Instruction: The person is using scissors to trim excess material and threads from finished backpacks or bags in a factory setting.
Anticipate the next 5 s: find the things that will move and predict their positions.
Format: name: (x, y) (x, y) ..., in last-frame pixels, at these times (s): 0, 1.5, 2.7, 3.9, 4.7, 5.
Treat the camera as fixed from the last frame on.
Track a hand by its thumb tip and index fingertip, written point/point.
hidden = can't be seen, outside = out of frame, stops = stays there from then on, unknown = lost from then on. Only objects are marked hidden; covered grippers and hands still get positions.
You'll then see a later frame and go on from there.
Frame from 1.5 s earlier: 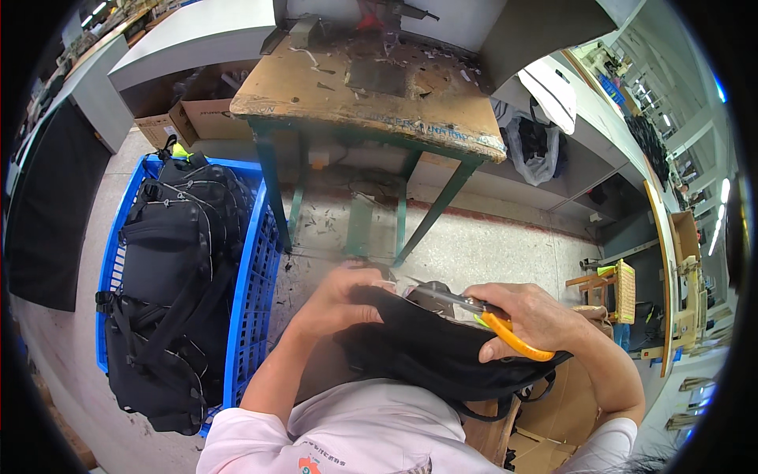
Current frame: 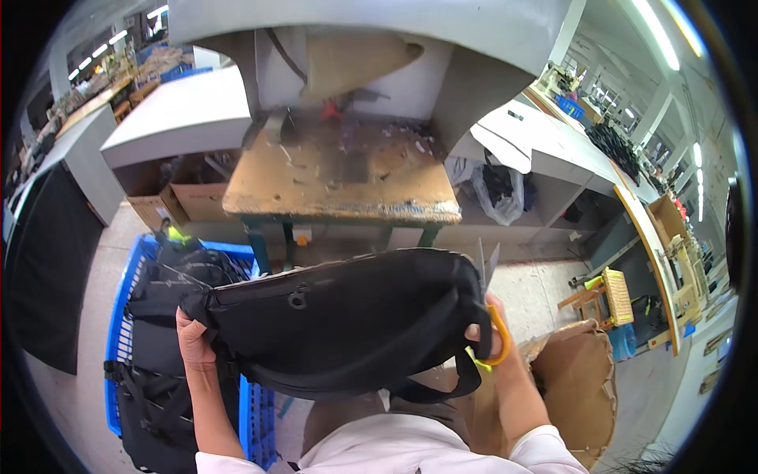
orange-handled scissors: (490, 302) (347, 219) (357, 240) (338, 267) (341, 268) (347, 268)
black and beige backpack panel: (343, 326) (250, 184) (289, 291) (302, 319) (305, 315) (310, 311)
left hand: (205, 318)/(199, 294) (195, 106)/(197, 98) (186, 287)/(177, 282) (310, 364)/(296, 352) (302, 360)/(298, 351) (290, 362)/(278, 348)
right hand: (469, 323)/(460, 290) (320, 209)/(326, 209) (329, 267)/(329, 240) (314, 284)/(326, 269) (319, 285)/(327, 276) (322, 281)/(329, 278)

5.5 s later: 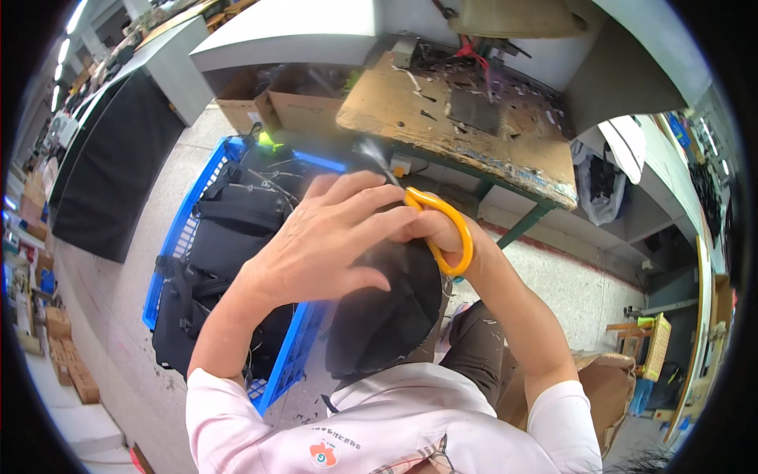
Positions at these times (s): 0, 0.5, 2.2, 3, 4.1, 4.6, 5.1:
orange-handled scissors: (415, 198) (425, 164) (522, 254) (488, 275) (493, 153) (497, 201) (417, 318)
black and beige backpack panel: (385, 290) (398, 267) (398, 261) (382, 254) (398, 156) (399, 170) (288, 253)
left hand: (367, 269)/(396, 202) (323, 197)/(330, 176) (316, 235)/(298, 207) (286, 238)/(273, 218) (314, 106)/(308, 87) (317, 131)/(323, 117) (248, 232)/(207, 194)
right hand: (399, 230)/(384, 218) (419, 211)/(399, 196) (492, 259)/(506, 232) (457, 270)/(493, 235) (463, 154)/(483, 138) (462, 200)/(477, 180) (375, 363)/(413, 267)

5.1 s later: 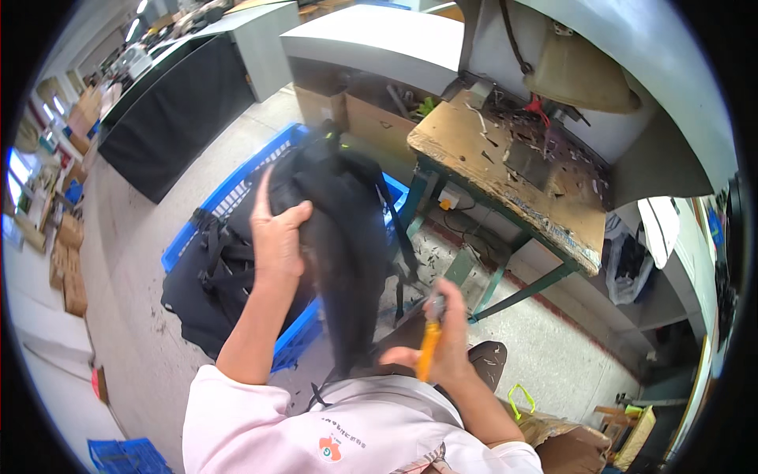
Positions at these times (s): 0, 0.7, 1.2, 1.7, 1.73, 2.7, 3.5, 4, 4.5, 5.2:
orange-handled scissors: (432, 326) (505, 312) (569, 256) (570, 235) (571, 235) (569, 230) (560, 207) (563, 222) (519, 316) (509, 326)
black and beige backpack panel: (338, 237) (411, 242) (466, 240) (473, 226) (473, 225) (476, 221) (469, 203) (470, 209) (445, 289) (430, 288)
left hand: (310, 207)/(281, 164) (327, 154)/(286, 112) (425, 146)/(419, 143) (444, 130)/(432, 123) (445, 130)/(432, 123) (446, 124)/(435, 120) (439, 106)/(428, 104) (437, 119)/(427, 112) (385, 218)/(389, 216) (380, 217)/(385, 213)
right hand: (382, 356)/(441, 281) (478, 310)/(500, 272) (544, 271)/(556, 237) (549, 248)/(557, 223) (549, 247)/(557, 222) (550, 242)/(555, 220) (543, 218)/(548, 201) (545, 234)/(550, 212) (501, 325)/(512, 298) (487, 339)/(518, 313)

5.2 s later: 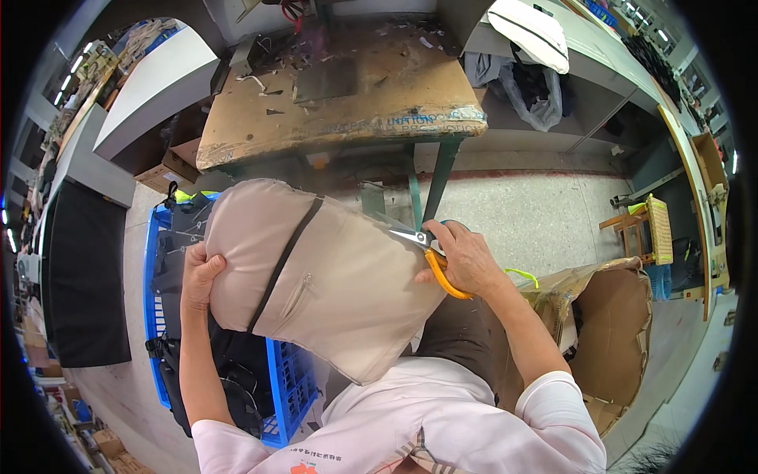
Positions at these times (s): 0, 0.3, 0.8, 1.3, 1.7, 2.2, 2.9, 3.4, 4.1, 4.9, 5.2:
orange-handled scissors: (430, 250) (422, 253) (444, 247) (442, 257) (212, 222) (365, 329) (392, 132) (393, 99) (411, 103) (415, 101) (431, 150)
black and beige backpack panel: (322, 275) (314, 277) (312, 279) (299, 284) (231, 329) (198, 317) (211, 197) (230, 170) (243, 166) (236, 166) (228, 212)
left hand: (222, 258)/(228, 246) (217, 262)/(225, 250) (213, 268)/(220, 253) (194, 284)/(196, 268) (221, 323)/(193, 262) (124, 376)/(126, 346) (148, 277)/(158, 246) (157, 238)/(171, 213) unknown
right hand: (415, 280)/(431, 228) (408, 280)/(420, 233) (423, 269)/(439, 224) (409, 271)/(416, 241) (228, 284)/(178, 221) (348, 362)/(336, 308) (360, 159)/(365, 119) (365, 124)/(372, 90) (380, 128)/(387, 95) (385, 128)/(391, 97) (402, 179)/(407, 144)

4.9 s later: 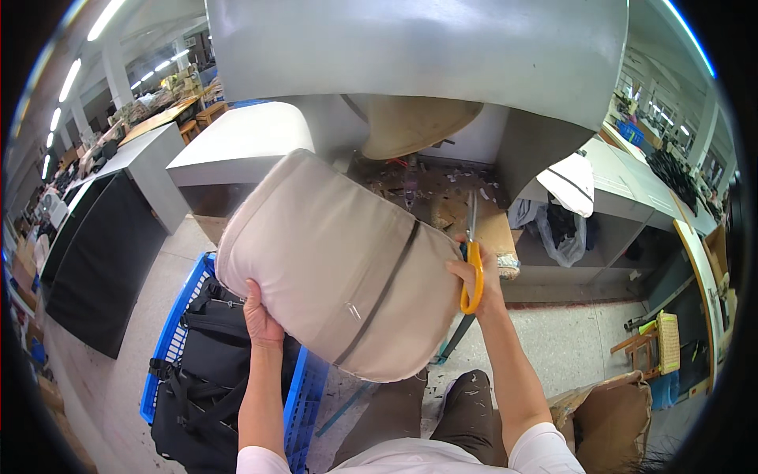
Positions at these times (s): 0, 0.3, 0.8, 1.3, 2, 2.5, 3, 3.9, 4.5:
orange-handled scissors: (473, 249) (477, 287) (358, 386) (525, 404) outside (541, 464) (623, 433) (595, 454) (546, 436)
black and beige backpack panel: (341, 267) (333, 295) (210, 450) (201, 334) (238, 323) stops
black and beige backpack panel: hidden hidden hidden hidden (544, 440) (546, 432) (624, 415) (445, 393) (460, 402)
left hand: (247, 281)/(264, 266) (251, 316)/(261, 301) (131, 428)/(140, 414) (150, 287)/(152, 286) (329, 407)/(324, 388) (361, 418)/(362, 410) (587, 408)/(611, 377) (434, 309)/(438, 290) (427, 324)/(414, 327)
right hand: (448, 266)/(456, 242) (453, 305)/(460, 280) (346, 401)/(344, 377) (512, 409)/(524, 393) outside (540, 454)/(545, 458) (632, 421)/(630, 415) (569, 452)/(615, 427) (529, 450)/(536, 417)

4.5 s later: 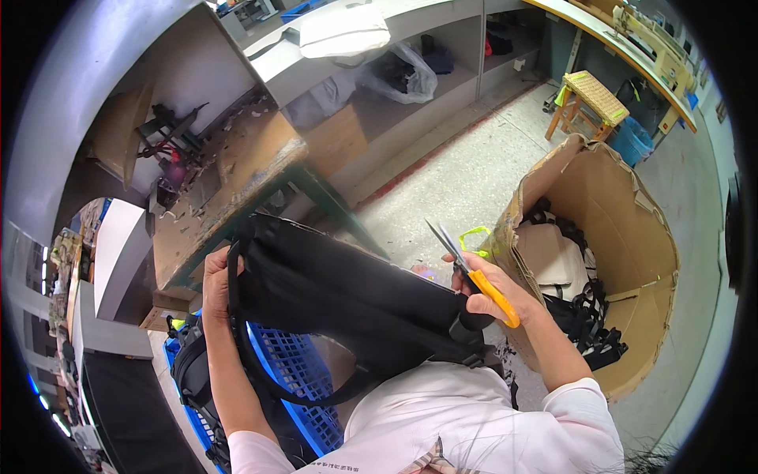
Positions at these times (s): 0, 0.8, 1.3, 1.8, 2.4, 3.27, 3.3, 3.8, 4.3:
orange-handled scissors: (474, 276) (433, 280) (414, 278) (402, 281) (476, 257) (415, 247) (414, 247) (408, 246) (411, 237)
black and beige backpack panel: (349, 302) (344, 301) (336, 301) (338, 303) (363, 292) (366, 300) (365, 299) (361, 299) (367, 305)
left hand: (245, 260)/(236, 272) (248, 270)/(244, 278) (249, 276)/(242, 287) (251, 280)/(245, 291) (261, 260)/(254, 269) (284, 268)/(293, 261) (284, 269)/(293, 261) (285, 269)/(293, 268) (288, 288)/(295, 270)
right hand: (458, 308)/(446, 262) (416, 312)/(419, 258) (399, 310)/(405, 259) (388, 310)/(394, 262) (465, 276)/(456, 258) (404, 282)/(399, 223) (404, 280)/(400, 224) (395, 275)/(398, 229) (400, 269)/(400, 222)

